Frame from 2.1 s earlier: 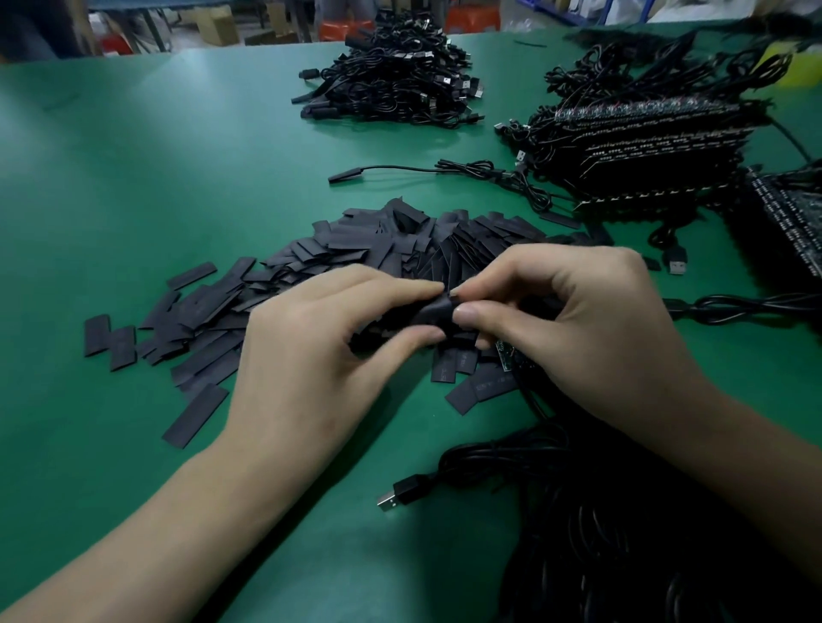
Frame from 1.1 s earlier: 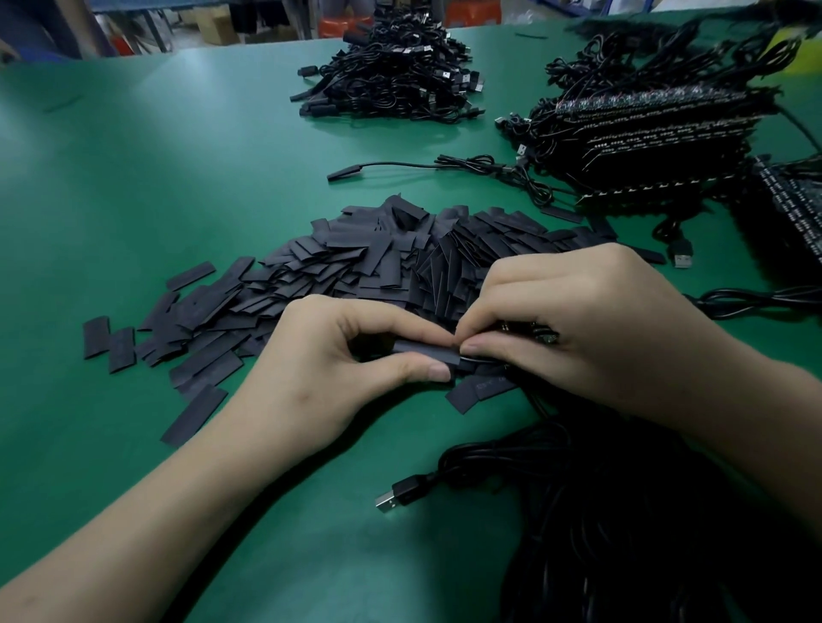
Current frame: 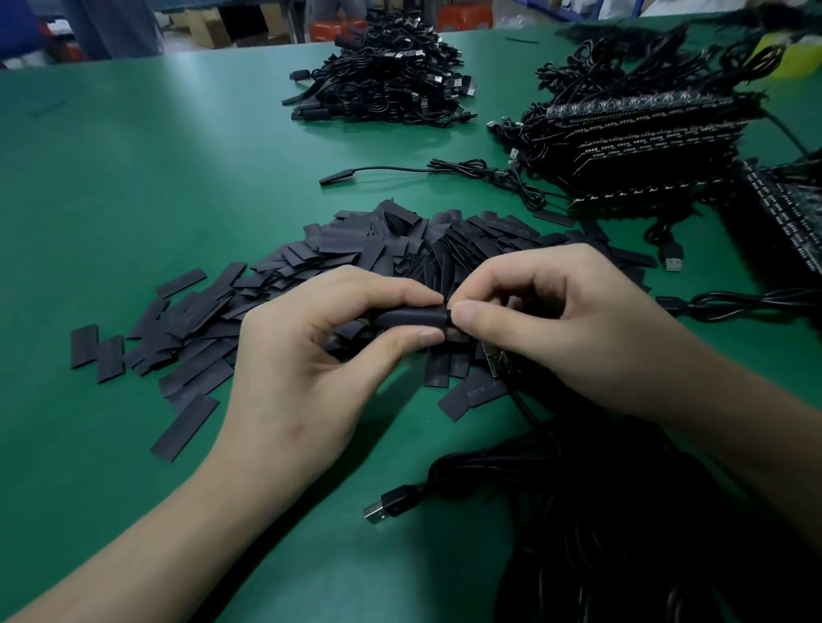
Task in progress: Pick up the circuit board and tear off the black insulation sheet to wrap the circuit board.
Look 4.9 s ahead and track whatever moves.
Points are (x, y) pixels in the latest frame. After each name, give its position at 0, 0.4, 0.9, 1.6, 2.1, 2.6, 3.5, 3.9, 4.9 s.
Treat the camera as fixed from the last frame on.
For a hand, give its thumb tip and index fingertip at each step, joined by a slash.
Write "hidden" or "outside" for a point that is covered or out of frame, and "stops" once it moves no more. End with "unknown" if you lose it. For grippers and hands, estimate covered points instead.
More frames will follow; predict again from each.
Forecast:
black insulation sleeve: (411, 317) (412, 313) (405, 312) (413, 287) (419, 269) (412, 285) (411, 283) (382, 268) (327, 146)
small circuit board with black USB cable: (448, 316) (447, 312) (446, 317) (454, 348) (455, 267) (444, 292) (453, 300) (450, 298) (374, 158)
left hand: (435, 325)/(436, 292) (436, 322)/(436, 290) (423, 314)/(425, 300) (405, 345)/(411, 345) (388, 287)/(391, 289) (380, 281)/(388, 294) (380, 284)/(388, 293) (355, 267)/(365, 275) (361, 267)/(387, 271)
right hand: (454, 316)/(458, 339) (451, 309)/(455, 331) (444, 322)/(437, 320) (431, 345)/(424, 345) (463, 280)/(458, 288) (455, 288)/(446, 301) (469, 319)/(459, 321) (498, 340)/(490, 339) (382, 173)/(395, 156)

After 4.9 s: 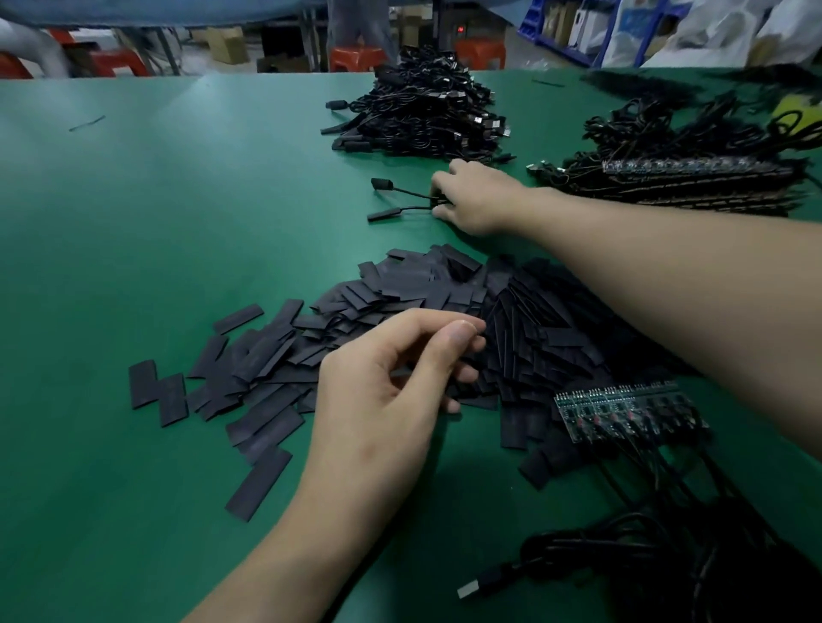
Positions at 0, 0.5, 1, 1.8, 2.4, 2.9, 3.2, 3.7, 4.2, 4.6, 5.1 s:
black insulation sleeve: (381, 184) (329, 200) stops
small circuit board with black USB cable: (424, 197) (393, 206) stops
green circuit board strip with bundle of black cables: (628, 412) (628, 412) (642, 424) (601, 407) (613, 411) (657, 407) (665, 428) stops
small circuit board with black USB cable: hidden hidden hidden (524, 394) (528, 395) (526, 361) (571, 314) (757, 195) (556, 306) (517, 362) (540, 354)
left hand: (455, 326)/(482, 332) (449, 328)/(479, 334) (467, 333)/(485, 336) (559, 401)/(543, 409) (536, 395)/(539, 407) (556, 379)/(522, 382) (545, 370)/(534, 437) (651, 584)/(687, 544) (474, 370)/(484, 362) (432, 392)/(415, 367) (477, 386)/(469, 345)
right hand: (429, 211)/(440, 194) (381, 199)/(377, 178) (594, 428)/(564, 386) (535, 389)/(535, 378) (540, 393)/(542, 396) (543, 379)/(526, 383) (562, 357)/(565, 369) (719, 235)/(700, 251) (590, 315)/(574, 323) (538, 367)/(537, 385) (571, 358)/(553, 368)

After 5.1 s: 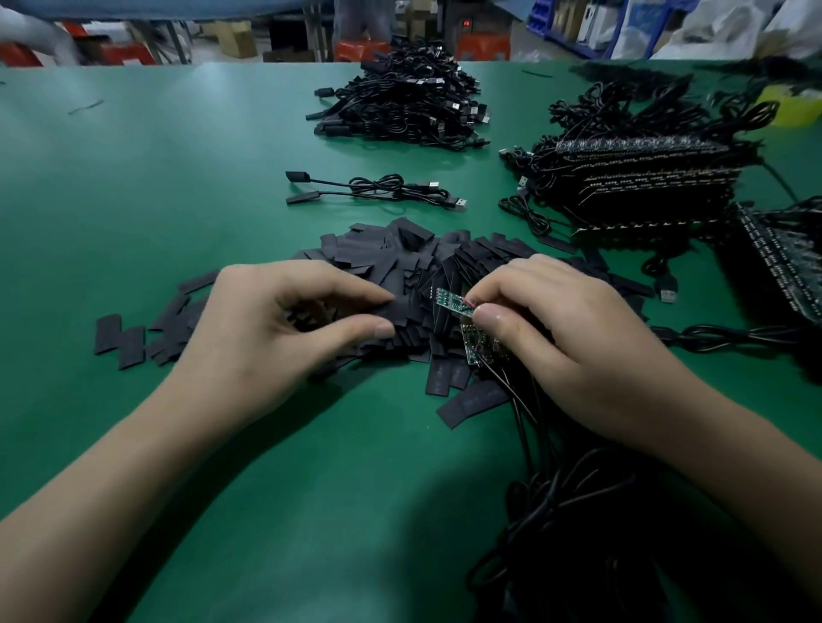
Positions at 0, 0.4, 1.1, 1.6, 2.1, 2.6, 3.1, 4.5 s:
small circuit board with black USB cable: (453, 303) (453, 314) (449, 332) (451, 333) (450, 332) (450, 333) (450, 331) (448, 315)
black insulation sleeve: (392, 312) (398, 314) (412, 336) (414, 340) (416, 338) (416, 334) (414, 331) (403, 315)
left hand: (390, 327)/(389, 294) (399, 324)/(401, 289) (410, 342)/(412, 318) (414, 352)/(417, 324) (421, 346)/(422, 325) (420, 343)/(420, 322) (420, 341)/(417, 315) (424, 333)/(425, 300)
right hand: (478, 305)/(467, 317) (473, 316)/(470, 325) (469, 326)/(475, 322) (469, 331)/(479, 323) (465, 335)/(478, 325) (466, 335)/(475, 326) (466, 332)/(473, 322) (475, 315)/(475, 316)

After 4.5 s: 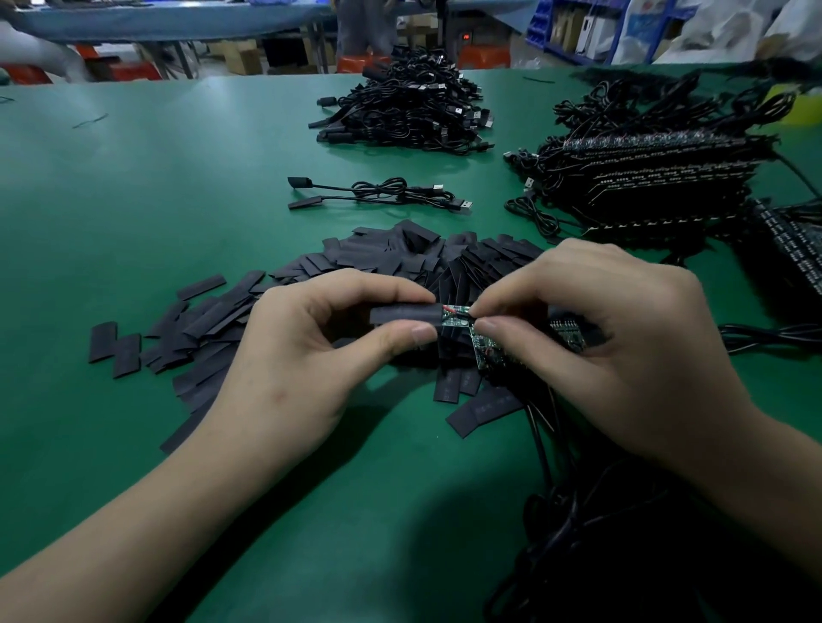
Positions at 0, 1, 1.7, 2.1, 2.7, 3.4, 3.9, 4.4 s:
small circuit board with black USB cable: (456, 315) (455, 324) (466, 309) (469, 312) (462, 329) (476, 321) (465, 327) (467, 333)
black insulation sleeve: (407, 316) (415, 321) (427, 291) (437, 297) (437, 302) (451, 326) (435, 329) (441, 335)
left hand: (430, 334)/(431, 300) (440, 341)/(443, 309) (412, 299)/(399, 264) (421, 314)/(415, 271) (462, 342)/(424, 277) (452, 342)/(413, 337) (444, 336)/(447, 305) (446, 336)/(449, 310)
right hand: (484, 314)/(485, 316) (472, 319)/(474, 321) (474, 312)/(472, 325) (477, 317)/(459, 315) (464, 320)/(463, 314) (476, 333)/(469, 329) (470, 330)/(462, 319) (472, 339)/(461, 335)

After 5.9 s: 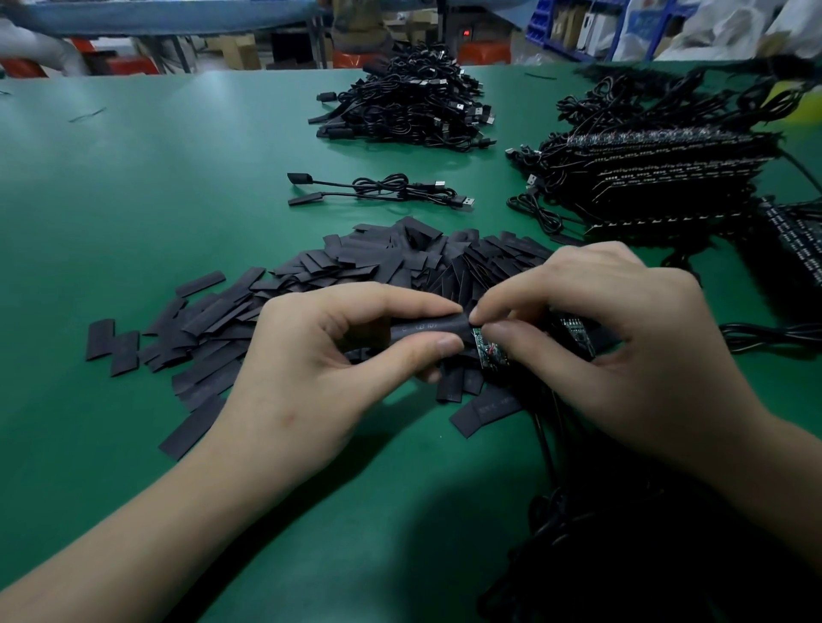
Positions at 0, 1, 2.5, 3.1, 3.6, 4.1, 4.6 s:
green circuit board strip with bundle of black cables: (527, 342) (527, 342) (527, 342) (527, 339) (504, 315) (499, 321) (499, 333)
small circuit board with black USB cable: (471, 326) (480, 297) (364, 181) stops
black insulation sleeve: (430, 329) (442, 285) (294, 188) stops
small circuit board with black USB cable: hidden hidden hidden hidden (456, 319) (454, 324) (452, 336)
left hand: (451, 342)/(455, 309) (423, 290)/(414, 252) (402, 299)/(411, 294) (415, 313)/(421, 308) (456, 337)/(459, 339) (452, 331)/(461, 339) (447, 340)/(455, 345)
right hand: (488, 319)/(480, 319) (490, 305)/(485, 303) (342, 160)/(334, 146) (499, 361)/(481, 324) (473, 329)/(476, 306) (464, 319)/(468, 321) (469, 333)/(470, 333)

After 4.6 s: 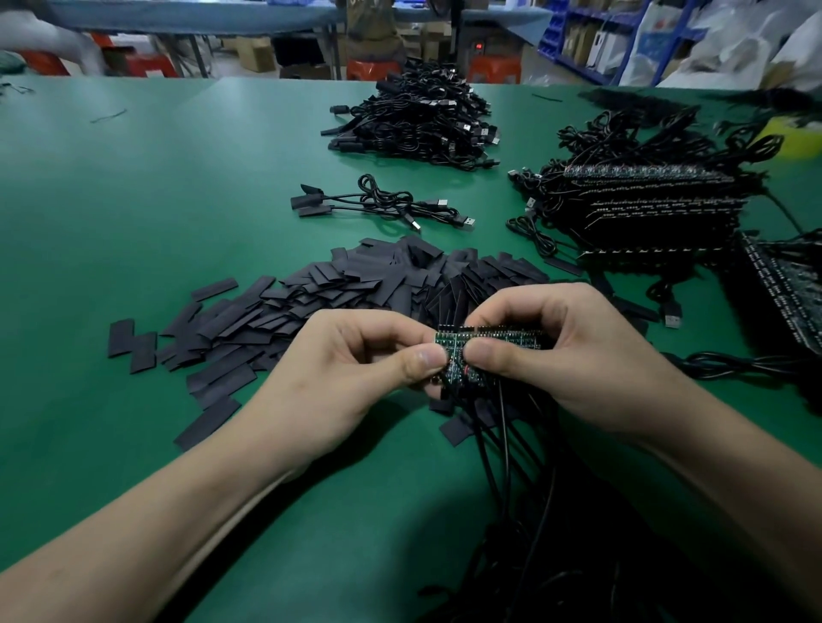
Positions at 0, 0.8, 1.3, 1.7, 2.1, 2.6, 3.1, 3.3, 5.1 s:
green circuit board strip with bundle of black cables: (488, 353) (512, 346) (511, 359) stops
small circuit board with black USB cable: (446, 353) (422, 317) (518, 229) (771, 106) (520, 237) (578, 214) (462, 324) (470, 317) (465, 364)
black insulation sleeve: hidden hidden hidden hidden hidden hidden (414, 354) (422, 362) (437, 361)
left hand: (440, 357)/(448, 362) (418, 322)/(427, 328) (429, 305)/(439, 323) (508, 469)/(505, 474) (413, 340)/(407, 326) (393, 343)/(380, 344) (418, 317)/(421, 324) (432, 328)/(435, 318) (446, 371)/(439, 342)
right hand: (461, 351)/(462, 351) (483, 340)/(478, 331) (484, 295)/(477, 310) (709, 148)/(673, 157) (547, 262)/(551, 277) (571, 229)/(615, 298) (435, 346)/(463, 372) (443, 340)/(455, 361) (473, 349)/(488, 390)

